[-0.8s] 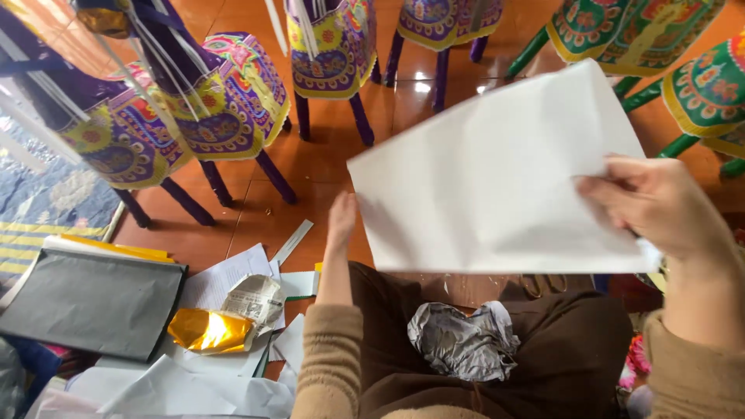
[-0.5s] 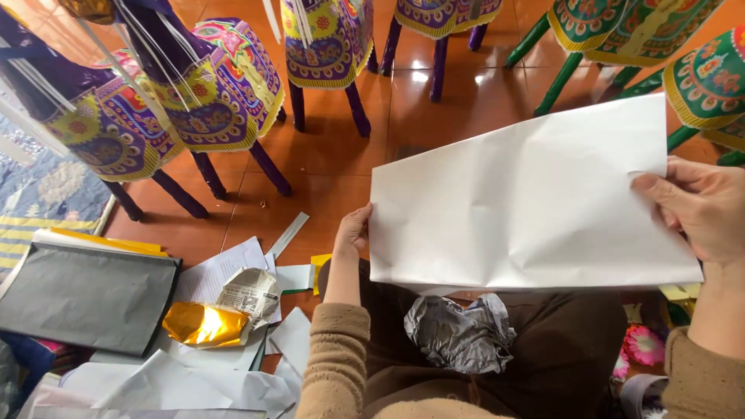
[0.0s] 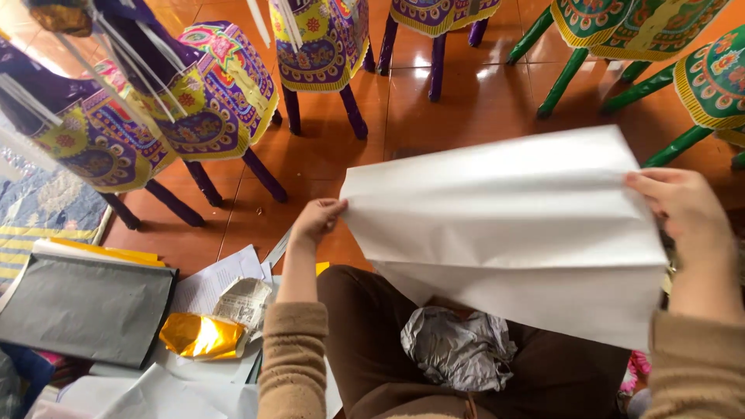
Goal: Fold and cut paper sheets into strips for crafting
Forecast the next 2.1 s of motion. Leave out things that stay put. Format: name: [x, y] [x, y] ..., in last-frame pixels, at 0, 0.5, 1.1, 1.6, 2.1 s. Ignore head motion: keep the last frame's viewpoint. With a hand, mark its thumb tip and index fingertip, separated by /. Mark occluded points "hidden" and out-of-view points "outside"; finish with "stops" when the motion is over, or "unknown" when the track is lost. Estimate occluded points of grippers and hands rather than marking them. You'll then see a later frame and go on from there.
large folded white paper sheet: [501, 227] [441, 105] [415, 208] [418, 196] [413, 203]
left hand: [348, 201]/[344, 209] [292, 142]/[279, 166] [332, 250]/[329, 257] [330, 239]/[327, 245] [331, 246]/[329, 250]
right hand: [623, 177]/[623, 179] [598, 125]/[612, 133] [482, 257]/[493, 264] [490, 247]/[495, 248] [481, 208]/[500, 202]

